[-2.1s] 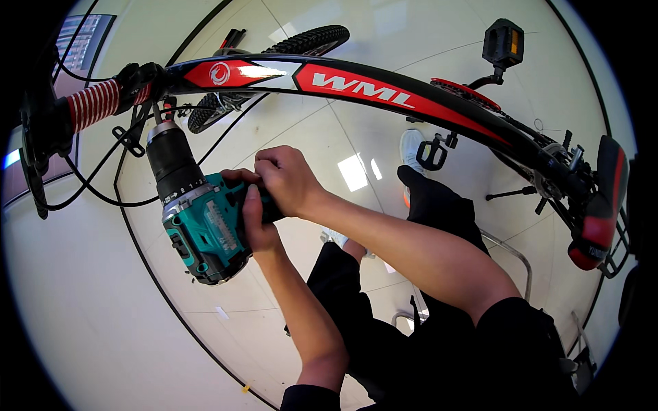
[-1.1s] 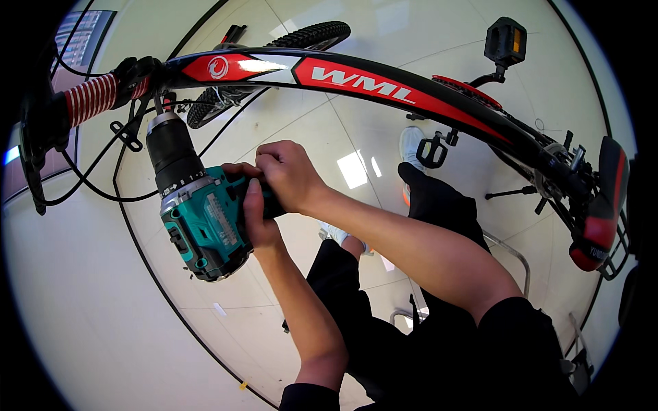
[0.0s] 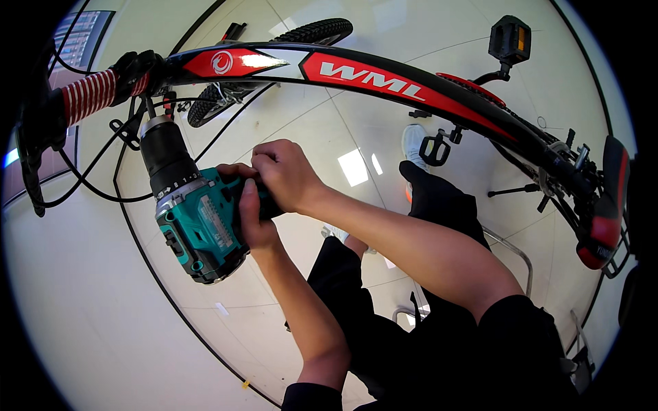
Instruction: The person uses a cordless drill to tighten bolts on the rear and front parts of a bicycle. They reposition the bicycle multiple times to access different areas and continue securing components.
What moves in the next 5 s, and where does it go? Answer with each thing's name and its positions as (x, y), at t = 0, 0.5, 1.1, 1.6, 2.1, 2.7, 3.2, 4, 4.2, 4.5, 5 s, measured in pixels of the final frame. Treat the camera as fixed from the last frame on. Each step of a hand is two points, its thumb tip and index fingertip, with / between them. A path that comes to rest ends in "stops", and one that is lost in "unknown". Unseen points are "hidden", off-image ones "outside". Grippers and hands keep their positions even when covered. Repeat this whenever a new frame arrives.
teal and black cordless drill: (194, 204) (200, 197) stops
left hand: (251, 187)/(230, 164) (262, 183)/(239, 160) stops

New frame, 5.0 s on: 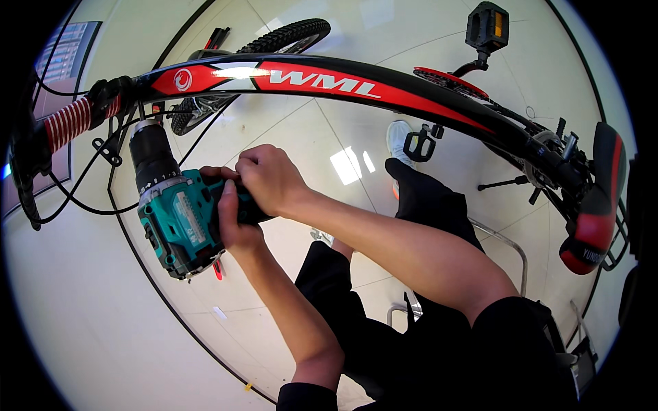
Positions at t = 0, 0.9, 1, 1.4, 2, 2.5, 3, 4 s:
teal and black cordless drill: (178, 204) (184, 184) (187, 181) (193, 167) (193, 172) (196, 181) stops
left hand: (230, 189)/(215, 168) (223, 178)/(221, 164) (223, 175)/(224, 163) (227, 166)/(228, 158) (229, 169)/(229, 161) (234, 176)/(233, 167) unknown
right hand: (241, 167)/(242, 180) (250, 165)/(253, 182) (251, 164)/(255, 180) (251, 163)/(256, 177) (255, 165)/(259, 180) (255, 170)/(264, 185) stops

